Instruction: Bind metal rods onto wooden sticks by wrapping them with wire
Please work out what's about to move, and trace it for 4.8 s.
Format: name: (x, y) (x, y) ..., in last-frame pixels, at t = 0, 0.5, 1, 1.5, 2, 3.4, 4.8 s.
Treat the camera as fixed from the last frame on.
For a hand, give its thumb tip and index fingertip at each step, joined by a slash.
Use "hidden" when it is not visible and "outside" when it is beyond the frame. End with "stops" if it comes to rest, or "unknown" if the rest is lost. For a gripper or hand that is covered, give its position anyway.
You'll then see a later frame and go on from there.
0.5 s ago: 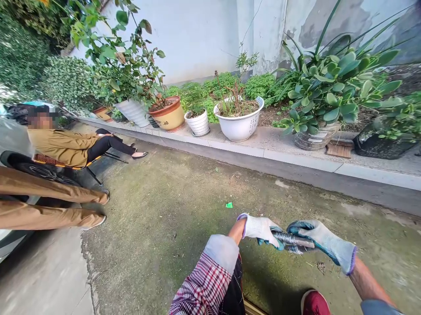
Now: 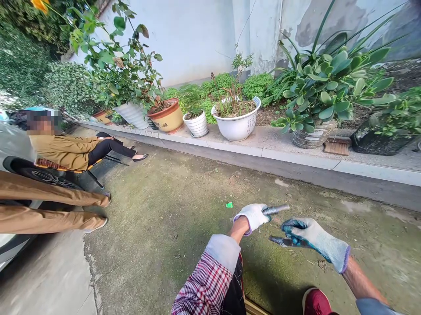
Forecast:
longer wire-wrapped wooden stick: (271, 211) (275, 211) (280, 211) (278, 206) (282, 217) (248, 196) (237, 196)
shorter wire-wrapped wooden stick: (287, 242) (308, 240) (290, 239) (304, 240) hidden (296, 228) (314, 263)
thin metal wire: hidden hidden hidden hidden hidden (272, 195) (263, 211)
right hand: (285, 231)/(287, 233) (289, 226)/(287, 226) (289, 221)/(290, 225) (286, 223)/(284, 224) unknown

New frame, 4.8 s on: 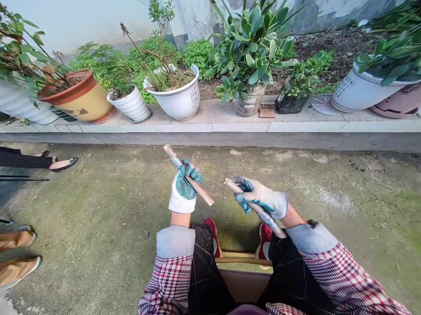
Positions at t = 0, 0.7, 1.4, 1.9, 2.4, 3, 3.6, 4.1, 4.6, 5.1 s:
longer wire-wrapped wooden stick: (189, 176) (209, 183) (210, 182) (202, 186) (215, 175) (230, 186) (253, 202) (244, 203) (243, 208) (243, 213)
shorter wire-wrapped wooden stick: (255, 208) (269, 179) (264, 183) (280, 186) (261, 189) (244, 193) (214, 187) (209, 179) (211, 178) (203, 170)
thin metal wire: (214, 182) (236, 176) (236, 170) (241, 164) (245, 172) hidden hidden hidden (224, 204) (219, 165)
left hand: (185, 165)/(185, 165) (214, 174)/(214, 169) (216, 172)/(214, 168) (201, 166)/(210, 165) (219, 172)/(219, 171) (251, 188)/(252, 183) (216, 172)/(220, 176) (205, 167)/(208, 165) (199, 166)/(207, 162) (211, 176)/(211, 174)
right hand: (235, 194)/(235, 187) (266, 159)/(257, 157) (268, 162)/(260, 156) (281, 157)/(284, 162) unknown

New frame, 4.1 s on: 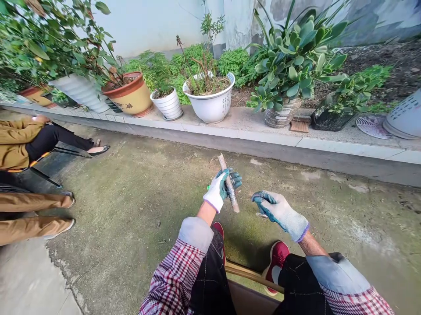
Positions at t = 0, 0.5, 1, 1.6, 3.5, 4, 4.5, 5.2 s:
longer wire-wrapped wooden stick: (263, 215) (262, 220) (261, 226) hidden (263, 228) (262, 230) (267, 232) (273, 220)
shorter wire-wrapped wooden stick: (229, 184) (232, 183) (226, 174) (232, 207) (234, 188) (242, 189) (246, 193) (250, 199)
thin metal wire: hidden (241, 211) (243, 172) hidden hidden (244, 198) hidden hidden
left hand: (227, 171)/(231, 170) (221, 168)/(230, 167) (233, 181)/(233, 179) (225, 219)/(226, 213) (232, 201)/(234, 196) (238, 206)/(241, 201) unknown
right hand: (254, 199)/(252, 202) (240, 208)/(243, 211) (256, 195)/(251, 197) (250, 229)/(247, 231) (250, 207)/(249, 211) (254, 204)/(251, 206) (265, 196)/(259, 197) (259, 201)/(255, 203)

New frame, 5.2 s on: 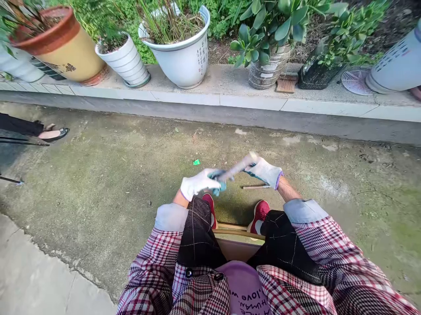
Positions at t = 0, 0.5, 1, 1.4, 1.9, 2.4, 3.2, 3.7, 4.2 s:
longer wire-wrapped wooden stick: (255, 186) (259, 187) (253, 190) (248, 192) (248, 195) (248, 198) (248, 181) (242, 195) (249, 182)
shorter wire-wrapped wooden stick: (234, 170) (241, 184) (233, 185) (223, 177) (224, 170) (224, 166) (232, 175) (236, 188) (236, 190)
left hand: (223, 181)/(224, 177) (227, 194)/(230, 185) (221, 192)/(225, 185) (220, 186)/(221, 180) (222, 181)/(222, 178) (220, 178)/(220, 174) (223, 188)/(227, 182) (223, 195)/(227, 191) (224, 198)/(227, 192)

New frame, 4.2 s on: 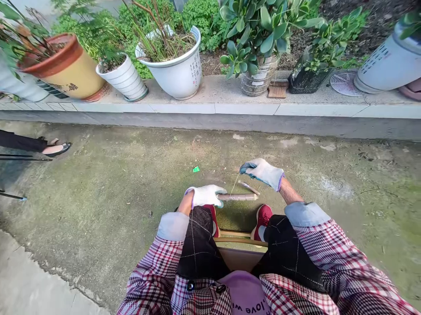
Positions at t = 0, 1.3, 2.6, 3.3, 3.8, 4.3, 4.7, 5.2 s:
longer wire-wrapped wooden stick: (249, 187) (259, 193) (242, 190) (240, 190) (247, 191) (253, 180) (245, 184) (255, 186)
shorter wire-wrapped wooden stick: (236, 197) (232, 194) (220, 162) (227, 170) (226, 152) (240, 169) (232, 178) (238, 164)
thin metal wire: (235, 182) hidden hidden hidden (230, 165) hidden hidden hidden
left hand: (224, 205)/(227, 199) (219, 202)/(223, 197) (220, 179)/(218, 177) (221, 183)/(221, 181) (223, 170)/(224, 165) (231, 179)/(233, 173) (233, 174)/(232, 171) (235, 175)/(233, 171)
right hand: (244, 173)/(240, 175) (243, 176)/(240, 179) (234, 183)/(232, 187) (235, 185)/(234, 189) (237, 176)/(237, 178) (246, 170)/(245, 172) (245, 176)/(243, 178) (242, 176)/(240, 177)

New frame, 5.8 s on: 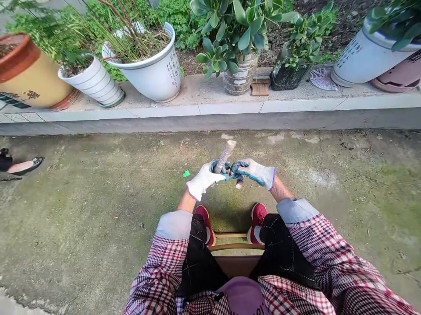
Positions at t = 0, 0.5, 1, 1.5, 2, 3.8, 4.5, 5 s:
longer wire-wrapped wooden stick: (239, 180) (226, 188) (246, 176) (253, 171) (259, 173) (268, 176) (275, 181) (279, 179)
shorter wire-wrapped wooden stick: (223, 159) (197, 154) (206, 157) (198, 156) (180, 157) (160, 163) (159, 168) (164, 172)
thin metal wire: hidden hidden (224, 168) (227, 167) (220, 159) (222, 161) (225, 166) (235, 172)
left hand: (227, 178)/(225, 173) (206, 157)/(202, 155) (212, 162)/(211, 164) (203, 155)/(200, 160) (183, 151)/(183, 157) (160, 155)/(161, 162) (157, 160)/(157, 167) (164, 162)/(167, 169)
right hand: (233, 171)/(233, 175) (228, 178)/(218, 176) (237, 154)/(234, 158) (246, 151)/(247, 152) (254, 143)/(244, 152) (259, 146)/(267, 146) (265, 151)/(269, 149) (271, 156)/(271, 161)

